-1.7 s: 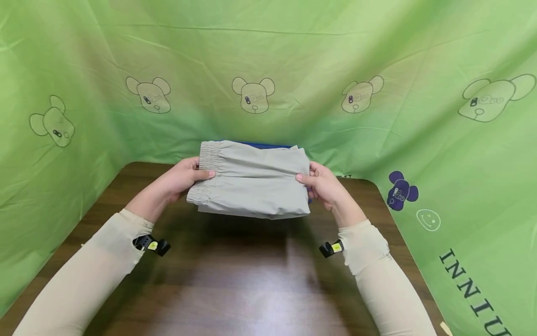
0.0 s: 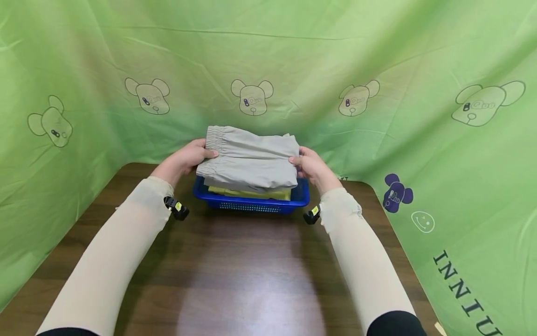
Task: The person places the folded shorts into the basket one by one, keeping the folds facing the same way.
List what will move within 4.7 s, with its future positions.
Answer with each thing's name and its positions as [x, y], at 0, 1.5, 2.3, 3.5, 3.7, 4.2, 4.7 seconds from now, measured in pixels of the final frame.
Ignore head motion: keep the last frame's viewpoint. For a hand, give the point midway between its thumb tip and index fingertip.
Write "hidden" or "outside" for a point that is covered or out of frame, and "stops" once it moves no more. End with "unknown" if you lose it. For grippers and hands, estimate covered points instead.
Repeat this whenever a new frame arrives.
folded light gray shorts: [250, 161] [250, 170] stops
left hand: [223, 150] [224, 161] [221, 167] [221, 166] [220, 166] [215, 161] [214, 162]
right hand: [294, 154] [293, 165] [296, 171] [298, 172] [298, 170] stops

